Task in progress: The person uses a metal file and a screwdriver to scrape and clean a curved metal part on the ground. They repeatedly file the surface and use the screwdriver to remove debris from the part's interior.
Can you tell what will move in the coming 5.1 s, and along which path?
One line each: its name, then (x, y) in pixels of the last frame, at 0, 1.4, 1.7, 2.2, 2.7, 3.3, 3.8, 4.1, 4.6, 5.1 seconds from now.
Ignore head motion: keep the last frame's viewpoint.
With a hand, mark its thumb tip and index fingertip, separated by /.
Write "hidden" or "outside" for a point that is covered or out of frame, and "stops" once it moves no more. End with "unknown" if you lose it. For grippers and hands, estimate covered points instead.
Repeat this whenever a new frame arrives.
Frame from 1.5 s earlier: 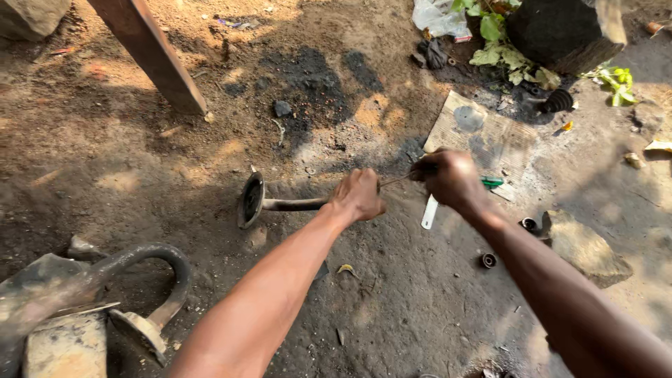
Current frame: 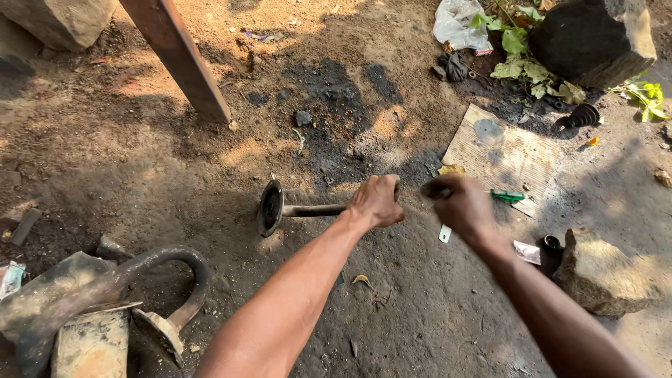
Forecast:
long thin metal wire: (414, 189) (411, 196) (406, 197) (409, 193) (425, 184) (415, 201) (414, 182) (415, 194) (429, 190) (425, 190)
left hand: (385, 206)/(389, 201) (379, 210)/(392, 189) (377, 203)/(393, 191) (380, 208)/(390, 194) (392, 208)/(380, 200) (375, 217)/(377, 210) (373, 211)/(377, 202) (374, 213)/(376, 205) (387, 211)/(380, 208) (380, 215)/(376, 210)
right hand: (433, 191)/(421, 189) (431, 202)/(415, 194) (423, 204)/(409, 199) (416, 200)/(427, 203) (447, 187)/(433, 190) (429, 197)/(424, 201) (416, 186)/(413, 186) (421, 201)/(410, 193) (446, 189)/(441, 189) (444, 204)/(429, 196)

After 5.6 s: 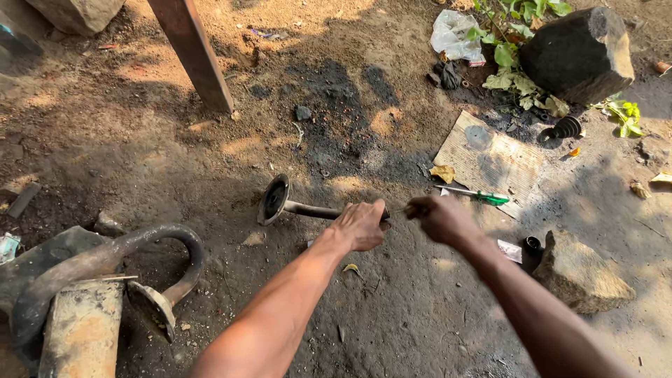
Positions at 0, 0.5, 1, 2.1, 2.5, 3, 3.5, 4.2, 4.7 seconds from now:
long thin metal wire: (402, 212) (402, 212) (418, 193) (420, 196) (393, 211) (415, 204) (404, 211) (399, 203) (409, 211)
left hand: (367, 226)/(375, 222) (368, 224)/(372, 216) (366, 225)/(371, 217) (373, 224)/(370, 220) (374, 222)/(377, 213) (391, 218)/(380, 200) (378, 219)/(381, 215) (368, 221)/(375, 214) (369, 217)/(375, 215)
right hand: (419, 209)/(411, 210) (419, 214)/(406, 211) (433, 208)/(419, 199) (431, 204)/(417, 199) (417, 212)/(402, 209) (430, 204)/(431, 203) (413, 207)/(410, 218) (411, 204)/(418, 216) (417, 218)/(423, 211)

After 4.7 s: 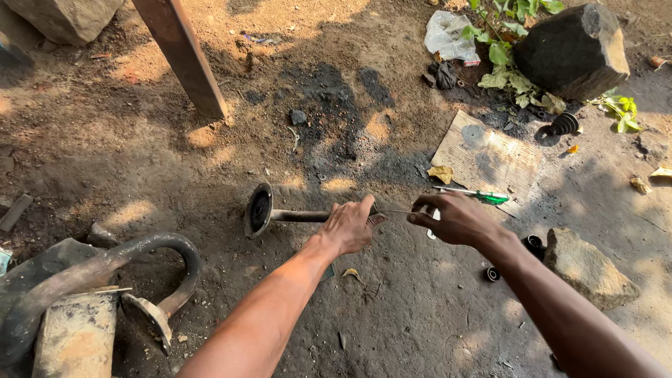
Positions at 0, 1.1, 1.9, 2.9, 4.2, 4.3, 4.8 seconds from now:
long thin metal wire: (402, 212) (403, 197) (411, 190) (403, 204) (408, 198) (408, 198) (390, 182)
left hand: (362, 218)/(369, 217) (378, 209)/(364, 206) (375, 216)/(364, 218) (370, 226)/(361, 223) (369, 224)/(366, 225) (367, 221)/(367, 221) (376, 197)/(368, 202)
right hand: (410, 218)/(417, 211) (408, 229)/(415, 184) (441, 195)/(423, 191) (417, 204)/(410, 207) (390, 214)/(387, 213) (420, 209)/(408, 202) (400, 181)/(392, 186)

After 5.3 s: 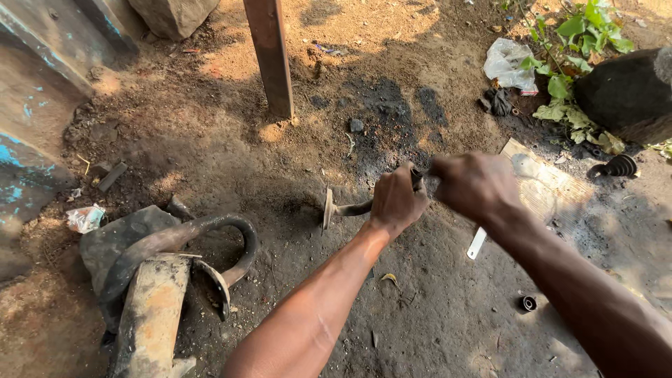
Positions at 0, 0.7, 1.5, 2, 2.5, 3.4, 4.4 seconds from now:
curved metal pipe with round strainer head: (360, 208) (357, 210) (349, 209) (322, 198) (287, 167) (274, 166) (299, 170)
long thin metal wire: (428, 174) (400, 156) (453, 133) (478, 122) (507, 206) (496, 209) (511, 214)
left hand: (413, 183)/(416, 189) (408, 182)/(411, 177) (399, 175)/(403, 180) (368, 162)/(369, 172) (263, 125)/(250, 129) (223, 139)/(208, 146) (238, 150)/(224, 161)
right hand: (456, 161)/(443, 168) (442, 165)/(423, 163) (433, 154)/(421, 166) (548, 120)/(544, 125) (551, 221)/(538, 216) (539, 226)/(527, 221) (530, 229)/(521, 230)

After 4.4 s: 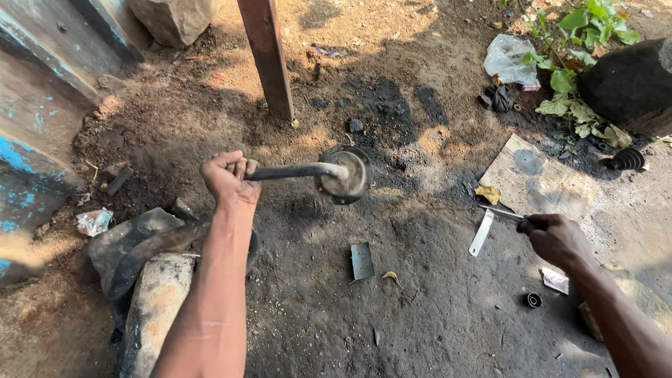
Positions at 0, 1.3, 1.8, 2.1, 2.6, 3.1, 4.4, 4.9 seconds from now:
curved metal pipe with round strainer head: (295, 171) (390, 220) (409, 242) (413, 240) (402, 191) (371, 240) (356, 225) (333, 211)
long thin metal wire: (504, 212) (599, 352) (599, 352) (599, 352) (598, 264) (556, 214) (522, 210) (583, 264)
left hand: (236, 152)/(222, 163) (418, 218)/(393, 213) (431, 262)/(398, 254) (435, 259)/(400, 252) (417, 188)/(407, 182) (405, 231)/(385, 236) (391, 226)/(388, 223) (393, 203)/(381, 206)
right hand: (529, 228)/(520, 229) (445, 246)/(448, 229) (472, 268)/(471, 255) (484, 306)/(480, 275) (493, 252)/(480, 254) (478, 223)/(470, 216) (453, 218)/(445, 225) (447, 208)/(447, 219)

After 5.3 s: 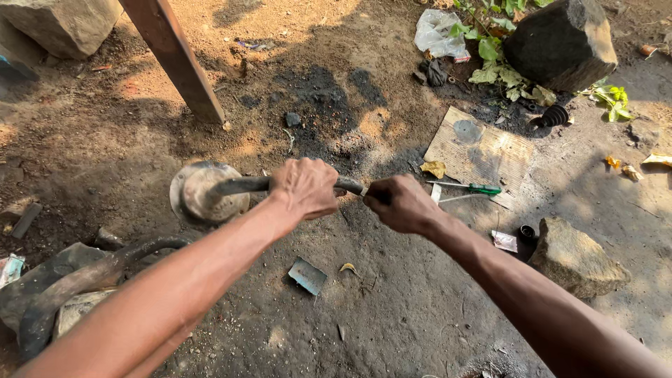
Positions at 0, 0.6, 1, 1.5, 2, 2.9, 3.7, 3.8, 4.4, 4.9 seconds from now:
curved metal pipe with round strainer head: (255, 185) (255, 185) (253, 187) (264, 195) (263, 207) (263, 208) (288, 214) (287, 214) (288, 204) (263, 193)
long thin metal wire: (452, 198) (451, 197) (367, 168) (376, 175) (427, 213) (418, 233) (372, 166) (376, 170) (377, 145) (359, 160)
left hand: (321, 176)/(307, 187) (316, 178)/(308, 184) (317, 176)/(309, 183) (327, 187)/(317, 193) (321, 193)/(317, 200) (321, 190)/(315, 194) (326, 186)/(306, 184) (325, 183)/(305, 183) (315, 181)/(313, 173) (334, 172)/(323, 175)
right hand: (374, 194)/(373, 200) (385, 188)/(383, 188) (394, 173)/(392, 160) (385, 184)/(382, 177) (382, 185)/(381, 174) (381, 188)/(386, 175) (390, 227)/(403, 164) (398, 210)/(397, 179) (420, 157)/(417, 152) (402, 159)/(398, 157)

